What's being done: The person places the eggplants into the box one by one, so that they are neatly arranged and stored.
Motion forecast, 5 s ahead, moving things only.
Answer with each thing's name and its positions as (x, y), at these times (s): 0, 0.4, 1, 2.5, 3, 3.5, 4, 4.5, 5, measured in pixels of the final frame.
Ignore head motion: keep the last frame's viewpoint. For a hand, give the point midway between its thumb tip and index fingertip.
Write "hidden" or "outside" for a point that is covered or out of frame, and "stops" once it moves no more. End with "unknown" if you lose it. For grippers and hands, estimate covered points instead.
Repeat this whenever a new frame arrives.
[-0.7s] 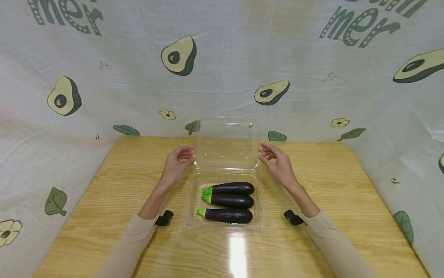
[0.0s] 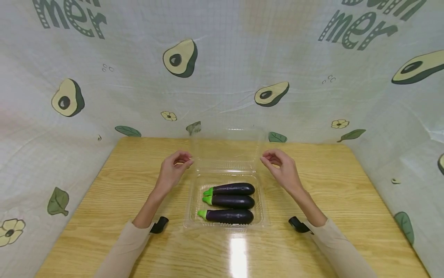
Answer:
clear plastic clamshell box: (227, 178) (227, 182) (228, 188) (227, 196) stops
left hand: (192, 160) (191, 164) (191, 170) (190, 183) (191, 184) (191, 187) (190, 199) (189, 221) (188, 225)
right hand: (264, 160) (266, 164) (269, 170) (267, 186) (266, 190) (267, 194) (269, 212) (269, 222) (269, 228)

